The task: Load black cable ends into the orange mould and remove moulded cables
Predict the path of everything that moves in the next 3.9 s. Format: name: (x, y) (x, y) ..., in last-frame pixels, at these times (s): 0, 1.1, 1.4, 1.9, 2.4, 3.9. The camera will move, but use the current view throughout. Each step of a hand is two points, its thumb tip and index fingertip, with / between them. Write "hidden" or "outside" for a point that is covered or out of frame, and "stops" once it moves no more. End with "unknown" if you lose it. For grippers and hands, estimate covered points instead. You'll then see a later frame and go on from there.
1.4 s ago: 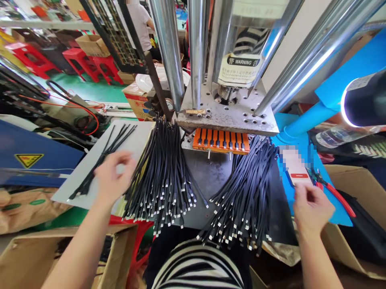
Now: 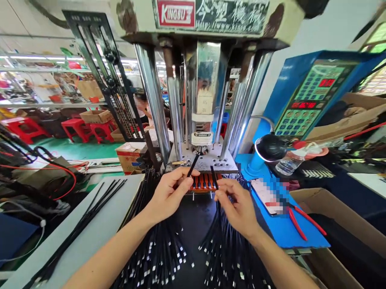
flat black cable: (191, 170) (161, 198) stops
left hand: (193, 179)/(197, 179) (145, 186)/(142, 190) (145, 186)/(140, 188) unknown
right hand: (218, 192)/(216, 186) (229, 211)/(231, 207) (235, 207)/(233, 201) (245, 186)/(245, 182) (249, 186)/(248, 184) (245, 187)/(244, 186)

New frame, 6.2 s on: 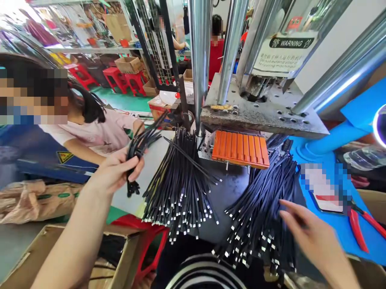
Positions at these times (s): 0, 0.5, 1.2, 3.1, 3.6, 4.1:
bunch of moulded black cables: (138, 151) (127, 161) (132, 166) hidden hidden hidden
flat black cable: (191, 161) (187, 158) (254, 118) (225, 140) (242, 135) (242, 135)
flat black cable: hidden hidden (288, 101) (232, 140) (238, 138) (238, 138)
left hand: (142, 157)/(144, 157) (143, 160)/(133, 152) (237, 133)/(237, 127) (220, 127)/(218, 125) (199, 140)/(198, 142) (256, 146)/(253, 151)
right hand: (263, 208)/(258, 199) (196, 169)/(195, 170) (222, 144)/(228, 152) (244, 144)/(241, 139) (275, 172)/(280, 181) (257, 167)/(257, 175)

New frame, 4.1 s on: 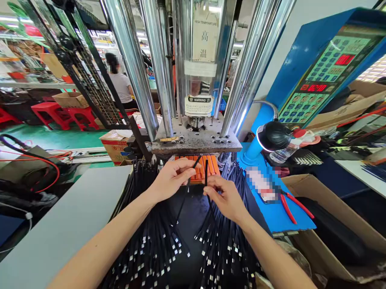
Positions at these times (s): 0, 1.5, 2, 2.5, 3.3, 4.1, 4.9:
flat black cable: (188, 183) (190, 163) (188, 169) stops
flat black cable: (206, 178) (201, 171) (194, 169) stops
flat black cable: hidden hidden hidden hidden (183, 169) (205, 152) (200, 165)
flat black cable: hidden hidden hidden hidden (210, 178) (208, 152) (206, 171)
left hand: (197, 170)/(199, 173) (191, 181)/(197, 171) unknown
right hand: (204, 187)/(207, 193) (195, 156)/(194, 156) (192, 159)/(193, 160) (228, 178)/(233, 182) (214, 187)/(214, 191) (199, 181)/(205, 187) (205, 162)/(199, 161)

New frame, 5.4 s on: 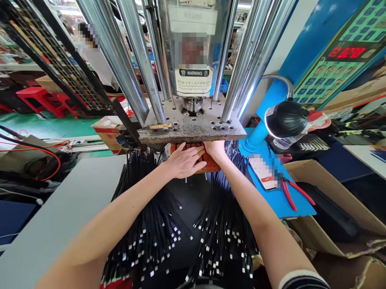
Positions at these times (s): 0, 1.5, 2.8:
right hand: (205, 139)/(203, 139) (207, 148)/(212, 153) (202, 183)/(196, 186)

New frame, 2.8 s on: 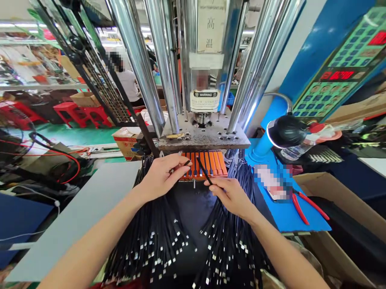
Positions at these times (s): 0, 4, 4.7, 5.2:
flat black cable: (183, 166) (217, 167) hidden hidden
flat black cable: (206, 175) (222, 168) hidden hidden
flat black cable: hidden hidden (261, 178) (234, 177)
left hand: (187, 167)/(187, 169) (150, 190)/(149, 186) (170, 181)/(163, 179) (172, 183)/(166, 182)
right hand: (210, 185)/(205, 188) (254, 190)/(254, 188) (257, 173)/(256, 178) (233, 187)/(235, 190)

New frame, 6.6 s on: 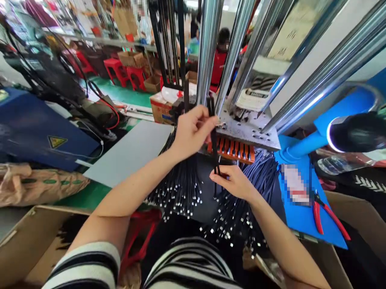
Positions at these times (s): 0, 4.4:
bunch of moulded black cables: (234, 149) (260, 153)
left hand: (217, 122)/(204, 129) (278, 149)/(272, 155)
right hand: (211, 178)/(214, 184) (278, 146)/(272, 145)

